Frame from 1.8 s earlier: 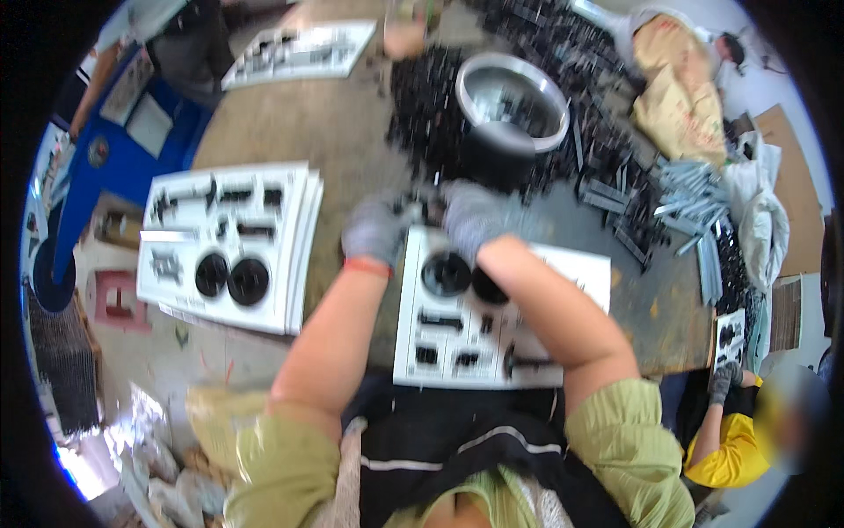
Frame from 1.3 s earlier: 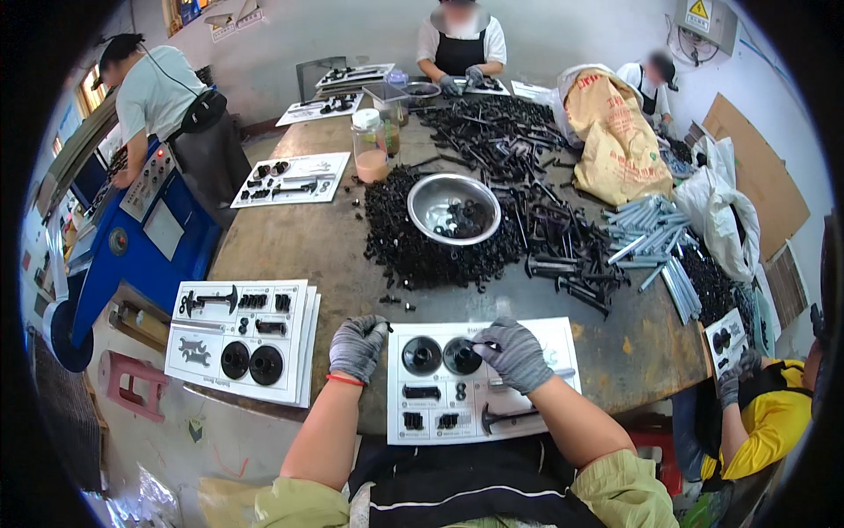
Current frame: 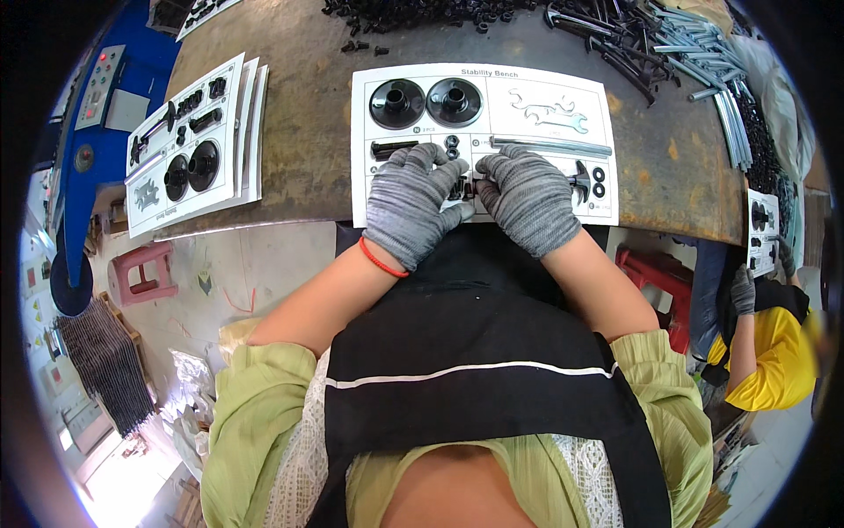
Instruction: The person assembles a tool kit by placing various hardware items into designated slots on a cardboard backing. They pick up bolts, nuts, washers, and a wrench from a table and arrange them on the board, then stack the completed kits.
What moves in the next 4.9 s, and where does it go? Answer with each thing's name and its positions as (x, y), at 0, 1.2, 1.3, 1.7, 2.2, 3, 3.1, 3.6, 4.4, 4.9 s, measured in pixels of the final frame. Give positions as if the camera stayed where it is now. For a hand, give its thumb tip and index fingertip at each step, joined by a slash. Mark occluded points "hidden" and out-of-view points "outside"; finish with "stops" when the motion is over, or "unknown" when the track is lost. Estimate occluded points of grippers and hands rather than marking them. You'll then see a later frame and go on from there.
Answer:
white cardboard hardware kit board: (484, 141) (481, 144) (483, 145) (486, 145) (481, 146) (363, 85) (314, 86) (195, 142) (181, 150) (172, 143)
bunch of short black bolts: (458, 189) (431, 192) stops
left hand: (463, 204)/(455, 171) (431, 222)/(444, 237) (433, 211)/(444, 230) (434, 206)/(455, 222) (429, 214)/(446, 215) (278, 171)/(312, 169) (235, 175)/(271, 176) (154, 208)/(170, 209) (154, 218)/(166, 218) (142, 235)/(156, 237)
right hand: (481, 182)/(485, 168) (585, 90)/(583, 72) (587, 86)/(584, 73) (574, 80)/(584, 76) (571, 91)/(581, 85) outside outside (237, 29)/(262, 21) (232, 54)/(241, 46) (260, 43)/(271, 17)

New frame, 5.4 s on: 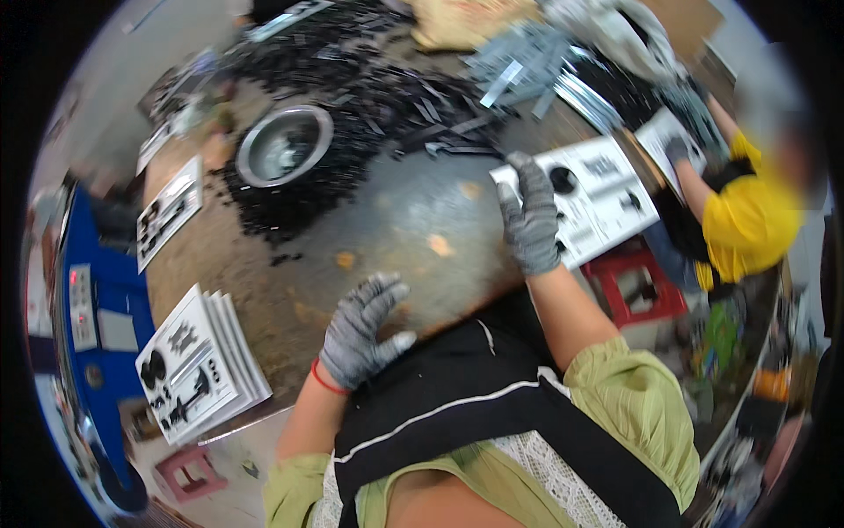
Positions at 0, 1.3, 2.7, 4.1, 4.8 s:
white cardboard hardware kit board: (580, 205) (463, 256) (410, 275) stops
pair of small black nuts: hidden hidden (372, 165) (385, 296) (385, 296)
left hand: (412, 337)/(405, 290) (375, 323)/(371, 305) (298, 317)/(293, 312) (292, 318)/(288, 312) (294, 314)/(288, 305)
right hand: (502, 187)/(514, 161) (574, 221)/(577, 231) (382, 166)/(376, 160) (419, 213)/(414, 187) (476, 165)/(480, 154)

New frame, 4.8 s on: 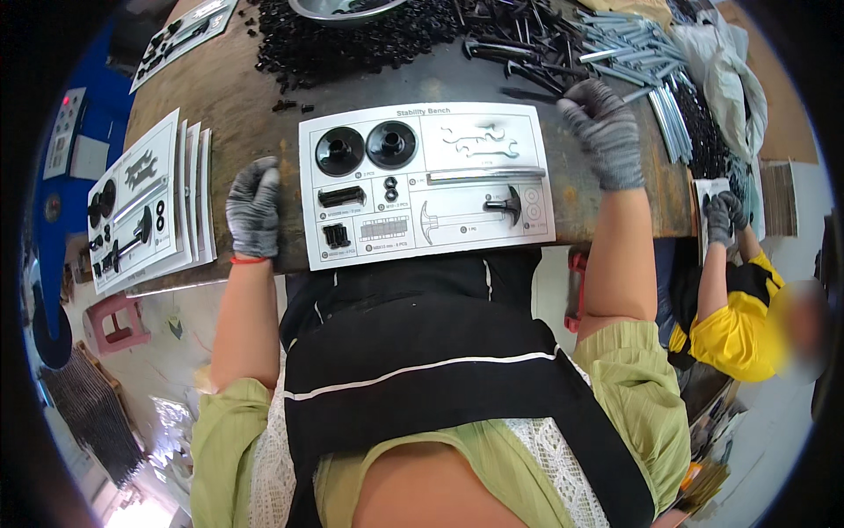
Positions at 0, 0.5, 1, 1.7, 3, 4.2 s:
long black T-shaped bolt: (543, 95) (472, 222) (458, 222) stops
pair of black washers: hidden hidden hidden hidden outside (556, 180)
left hand: (275, 175)/(273, 162) (459, 228)/(454, 213) (383, 172)/(377, 153) (303, 154)/(306, 156) (300, 151)/(298, 159) (276, 146)/(276, 144)
right hand: (557, 104)/(564, 97) (510, 206)/(508, 195) (517, 196)/(514, 181) outside outside (565, 185)/(567, 178)

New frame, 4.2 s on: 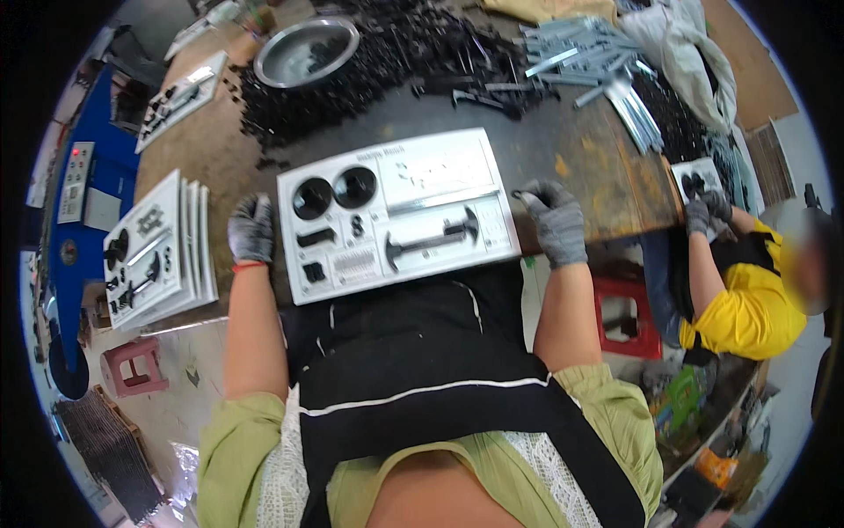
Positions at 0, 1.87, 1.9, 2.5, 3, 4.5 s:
pair of black washers: (518, 195) (492, 219) stops
bunch of short black bolts: hidden (281, 138) (281, 138) (279, 172) (275, 173) (279, 167)
bunch of short black bolts: hidden hidden hidden hidden (310, 155) (396, 167)
left hand: (263, 199)/(264, 197) (296, 150)/(282, 140) (296, 151)/(284, 143) (286, 176)/(277, 178) (281, 177)/(275, 178) (285, 168)/(282, 166)
right hand: (525, 198)/(527, 191) (514, 208)/(512, 207) (514, 208)/(512, 208) (380, 152)/(386, 144) (310, 168)/(317, 153) (396, 171)/(399, 165)

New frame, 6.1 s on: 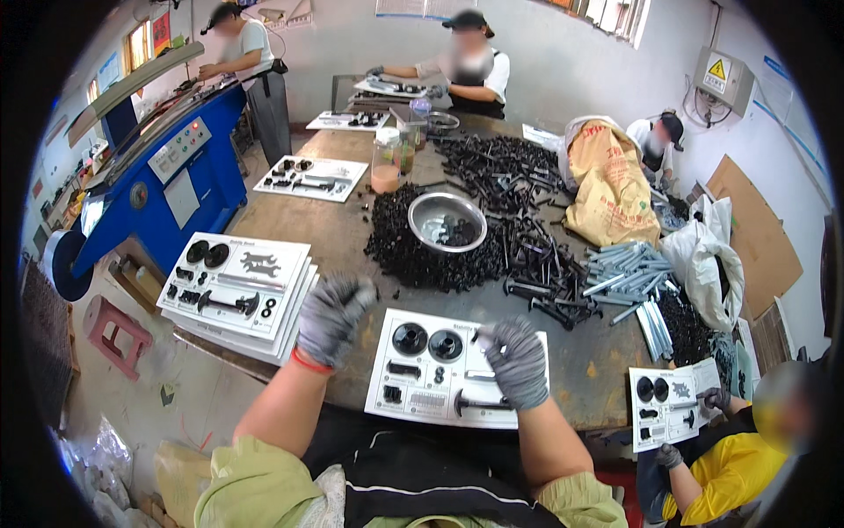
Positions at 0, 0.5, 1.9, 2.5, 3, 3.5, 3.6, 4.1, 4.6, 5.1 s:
bunch of short black bolts: (365, 288) (419, 392) (421, 393) (412, 387) stops
bunch of short black bolts: (477, 335) (445, 400) (434, 397) stops
few short black bolts: hidden hidden hidden hidden (399, 272) (416, 275) (419, 276) (413, 302) (434, 386) (432, 391)
few short black bolts: hidden hidden hidden hidden (447, 280) (457, 285) (458, 290) (453, 309) (443, 386) (443, 391)
left hand: (371, 295)/(371, 288) (417, 393)/(413, 386) (423, 407)/(420, 387) (402, 361)/(393, 333) (406, 290)/(398, 282) (422, 283)/(413, 280) (424, 287)/(416, 284) (424, 307)/(419, 304) (434, 395)/(434, 384) (431, 409)/(429, 392)
right hand: (483, 342)/(485, 331) (448, 403)/(451, 395) (439, 398)/(442, 390) (456, 373)/(457, 359) (452, 295)/(453, 285) (470, 293)/(466, 282) (470, 295)/(467, 289) (466, 308)/(471, 305) (454, 398)/(455, 388) (451, 403)/(452, 393)

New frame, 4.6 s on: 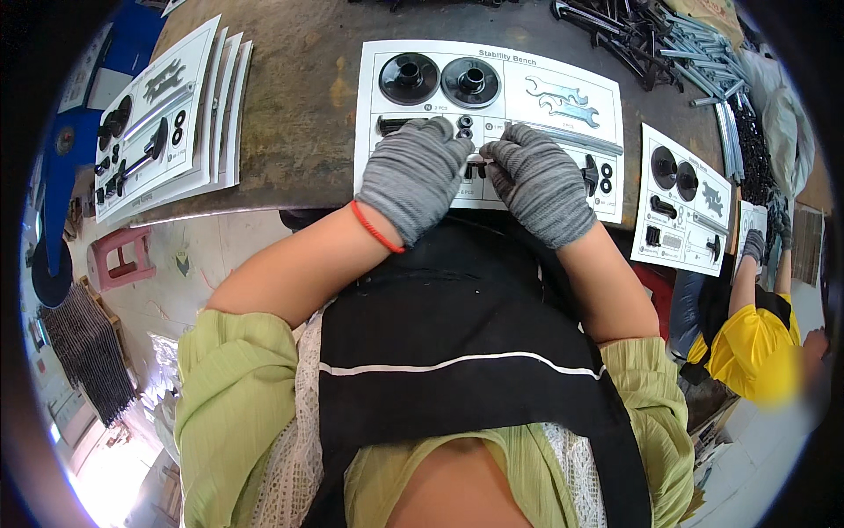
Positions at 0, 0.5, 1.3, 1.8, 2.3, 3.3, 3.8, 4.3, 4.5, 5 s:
white cardboard hardware kit board: (491, 129) (491, 129) (491, 129) (494, 129) (468, 149) (425, 158) (373, 141) (399, 147) (426, 147) (470, 106)
few short black bolts: (464, 164) (462, 179) (389, 179) stops
few short black bolts: (484, 165) (484, 178) (442, 188) stops
left hand: (460, 164)/(458, 145) (458, 188)/(451, 160) (430, 236)/(430, 213) (506, 234)/(514, 229) (441, 233)/(456, 226) (364, 274)/(369, 246) (252, 208)/(263, 201) (294, 223)/(323, 201) (304, 207)/(335, 188) (289, 135)/(320, 125)
right hand: (492, 167)/(492, 149) (488, 175)/(487, 157) (551, 112)/(559, 100) (585, 93)/(597, 87) (592, 160)/(603, 156) (533, 213)/(542, 206) (448, 40)/(458, 22) (496, 46)/(492, 39) (548, 59)/(539, 50) (650, 73)/(640, 54)

